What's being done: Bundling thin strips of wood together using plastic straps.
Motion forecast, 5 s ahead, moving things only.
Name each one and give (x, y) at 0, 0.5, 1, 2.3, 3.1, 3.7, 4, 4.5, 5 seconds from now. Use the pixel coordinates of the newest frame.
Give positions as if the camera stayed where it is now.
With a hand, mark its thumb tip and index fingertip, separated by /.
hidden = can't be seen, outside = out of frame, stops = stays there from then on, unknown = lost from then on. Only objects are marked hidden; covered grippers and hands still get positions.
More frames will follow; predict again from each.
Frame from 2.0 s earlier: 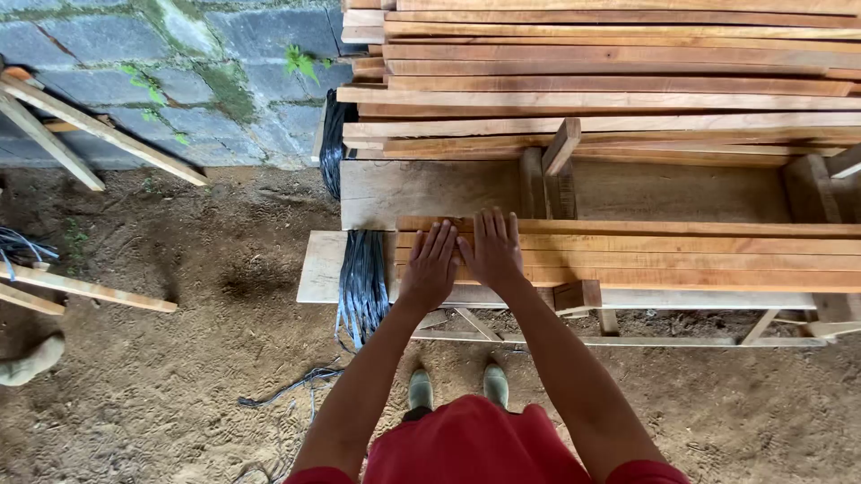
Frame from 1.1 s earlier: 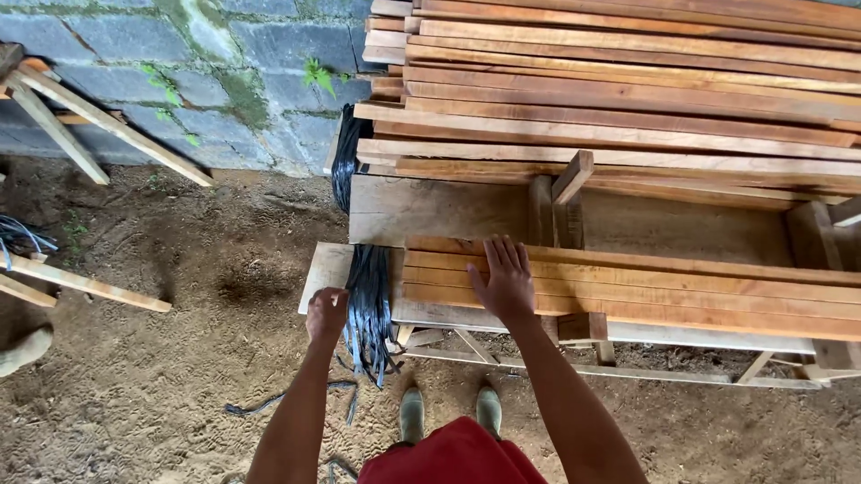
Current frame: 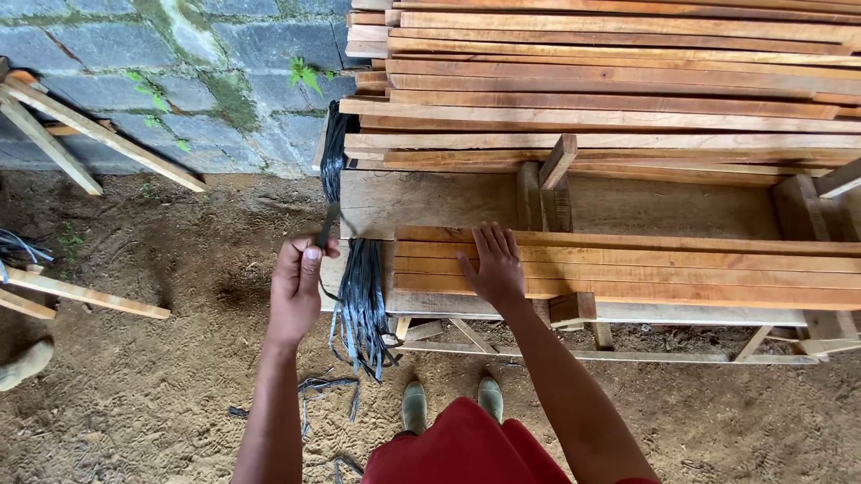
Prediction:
black plastic strap: (321, 255) (396, 249) (447, 271) (565, 261) (554, 270) (538, 272) (545, 285) (541, 264) (530, 230)
left hand: (314, 247)/(331, 246) (391, 248)/(402, 251) (475, 281)/(475, 273) (489, 300)/(485, 297) (496, 312)/(502, 305) (501, 340)/(524, 322) (509, 338)/(521, 333) (535, 303)/(538, 301) (534, 214)/(536, 227)
right hand: (459, 255)/(474, 229) (465, 257)/(467, 238) (465, 240)/(452, 250) (531, 215)/(528, 217) (520, 225)/(524, 230) (545, 270)/(533, 277) (561, 276)/(541, 271) (547, 244)/(541, 251) (546, 203)/(534, 201)

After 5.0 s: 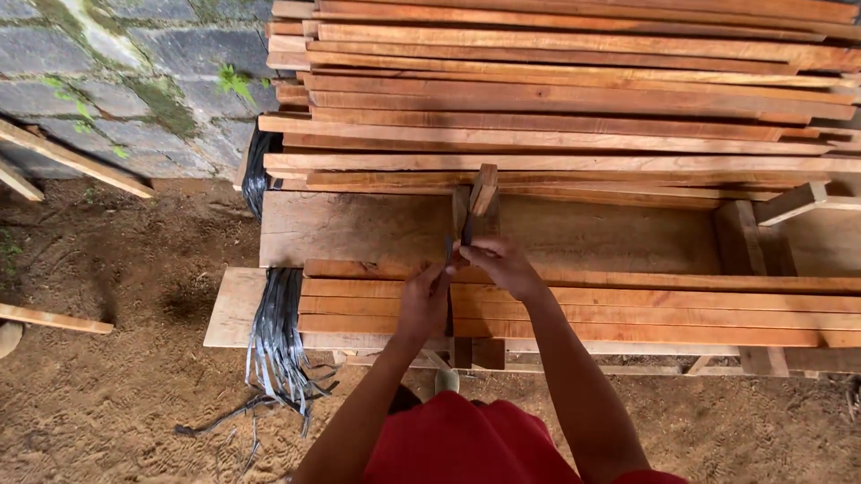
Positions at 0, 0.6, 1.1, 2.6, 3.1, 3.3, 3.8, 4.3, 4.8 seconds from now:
black plastic strap: (449, 280) (450, 286) (452, 298) (451, 287) (448, 294) (449, 296) (448, 277) (447, 286) (447, 291)
left hand: (449, 265)/(454, 277) (458, 269)/(457, 272) (461, 278)/(462, 296) (425, 284)/(433, 290) (429, 292)/(426, 309) (444, 292)/(440, 309) (422, 246)/(429, 248) (413, 277)/(419, 278) (419, 274)/(429, 277)
right hand: (467, 249)/(457, 245) (457, 257)/(449, 263) (468, 276)/(464, 278) (441, 249)/(442, 242) (432, 262)/(451, 279) (429, 261)/(451, 272) (462, 227)/(449, 230) (458, 221)/(450, 226) (430, 237)/(438, 248)

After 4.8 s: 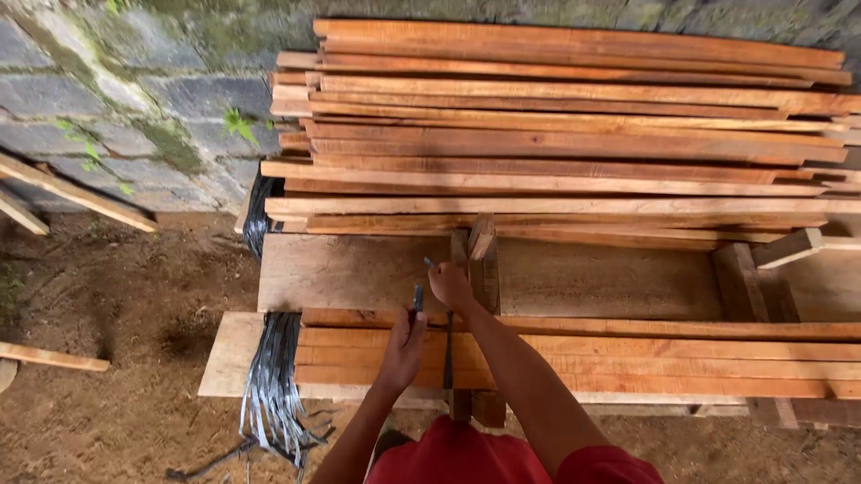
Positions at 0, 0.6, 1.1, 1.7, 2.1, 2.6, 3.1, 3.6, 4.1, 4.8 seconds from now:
bundle of thin wood strips: (597, 356) (597, 356) (597, 356) (597, 356) (597, 356) (597, 356) (597, 356) (597, 356) (587, 353) (578, 361)
left hand: (421, 315)/(431, 318) (444, 348)/(456, 333) (443, 362)/(455, 355) (420, 279)/(431, 293) (429, 299)/(439, 314) (441, 324)/(445, 328) (436, 323)/(436, 322) (438, 288)/(451, 291) (424, 283)/(436, 293) (424, 288)/(431, 304)
right hand: (433, 271)/(440, 282) (451, 261)/(448, 275) (448, 258)/(443, 266) (431, 273)/(441, 286) (416, 271)/(421, 290) (417, 283)/(427, 292) (423, 253)/(431, 259) (447, 257)/(442, 266) (440, 252)/(440, 264) (416, 289)/(432, 297)

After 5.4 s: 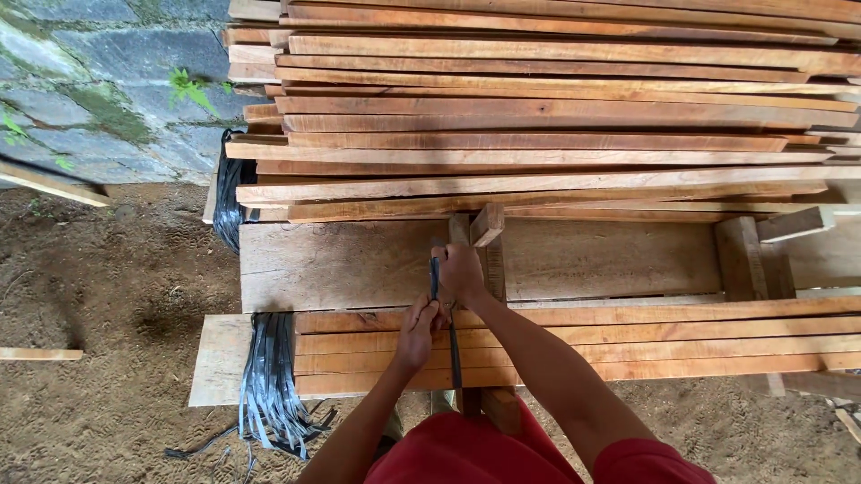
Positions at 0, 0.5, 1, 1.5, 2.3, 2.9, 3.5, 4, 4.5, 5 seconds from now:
bundle of thin wood strips: (595, 344) (592, 345) (595, 340) (602, 340) (586, 341) (602, 340) (616, 349) stops
left hand: (433, 299)/(444, 313) (444, 314)/(453, 331) (438, 303)/(449, 316) (445, 307)/(455, 321) (443, 301)/(453, 319) (445, 300)/(450, 315) (434, 277)/(442, 285) (447, 298)/(437, 308) (456, 293)/(450, 300) (458, 307)/(452, 299)
right hand: (437, 243)/(449, 267) (419, 277)/(431, 288) (415, 277)/(424, 289) (438, 272)/(448, 284) (411, 277)/(423, 284) (444, 233)/(449, 255) (468, 326)/(460, 320) (467, 330)/(452, 320) (483, 303)/(491, 329) (441, 269)/(428, 273)

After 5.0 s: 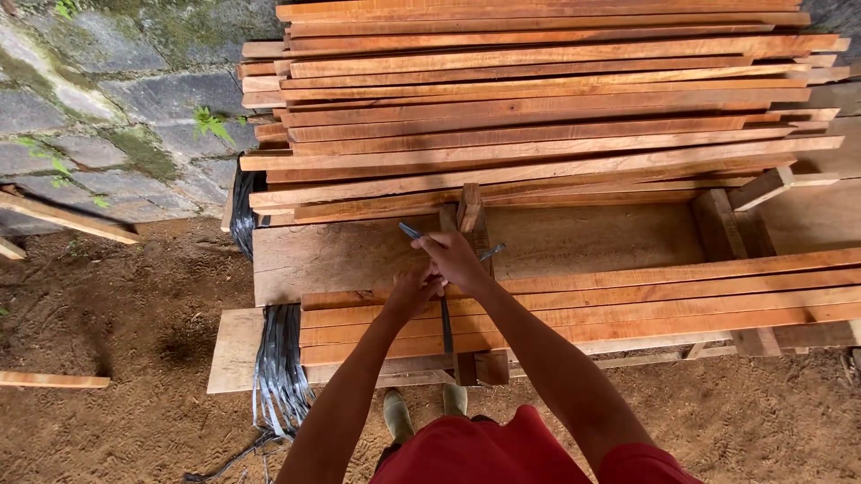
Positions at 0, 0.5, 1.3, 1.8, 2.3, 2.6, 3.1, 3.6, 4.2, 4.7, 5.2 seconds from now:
left hand: (445, 284)/(441, 278) (444, 281)/(440, 282) (415, 287)/(418, 273) (435, 287)/(434, 279) (432, 286)/(434, 280) (440, 288)/(432, 285) (435, 287)/(431, 287) (435, 295)/(433, 307) (430, 304)/(426, 311) (322, 288)/(289, 290) (329, 289)/(322, 304)
right hand: (424, 242)/(413, 248) (444, 282)/(439, 266) (440, 284)/(450, 288) (446, 282)/(442, 278) (444, 275)/(450, 285) (439, 271)/(447, 279) (434, 264)/(444, 265) (433, 248)/(430, 245) (420, 248)/(421, 244) (388, 286)/(404, 288) (383, 312)/(392, 286)

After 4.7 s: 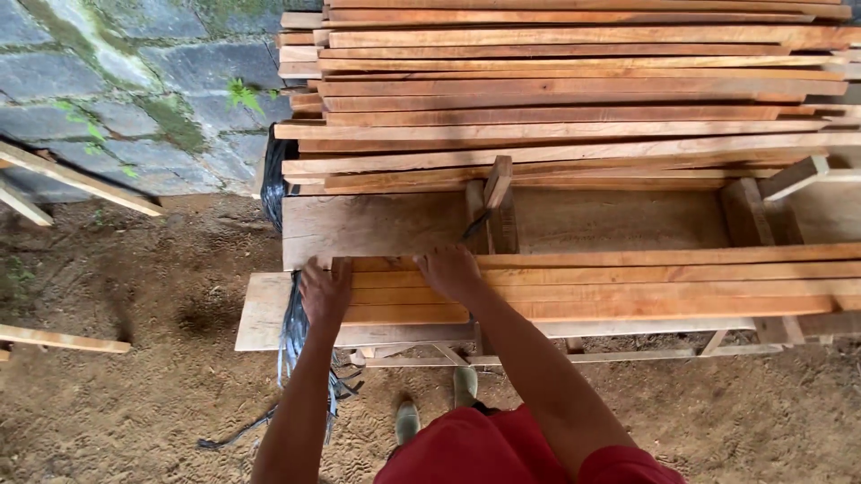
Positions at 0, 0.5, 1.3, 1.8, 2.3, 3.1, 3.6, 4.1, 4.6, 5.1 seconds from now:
black plastic strap: hidden hidden hidden (276, 300) (290, 316) (663, 305) (693, 235) (698, 218) (685, 237) (696, 245)
left hand: (351, 259)/(317, 260) (356, 261)/(345, 277) (290, 308)/(277, 305) (270, 303)/(274, 307) (288, 289)/(290, 293) (642, 288)/(631, 295) (676, 258)/(668, 246) (710, 323)/(714, 264) (705, 321)/(715, 271) (707, 336)/(725, 333)
right hand: (416, 259)/(429, 263) (411, 284)/(421, 259) (413, 284)/(421, 262) (412, 283)/(421, 260) (411, 302)/(418, 276) (696, 333)/(686, 313) (729, 252)/(726, 252) (712, 225)/(706, 213) (694, 245)/(687, 245) (711, 249)/(695, 248)

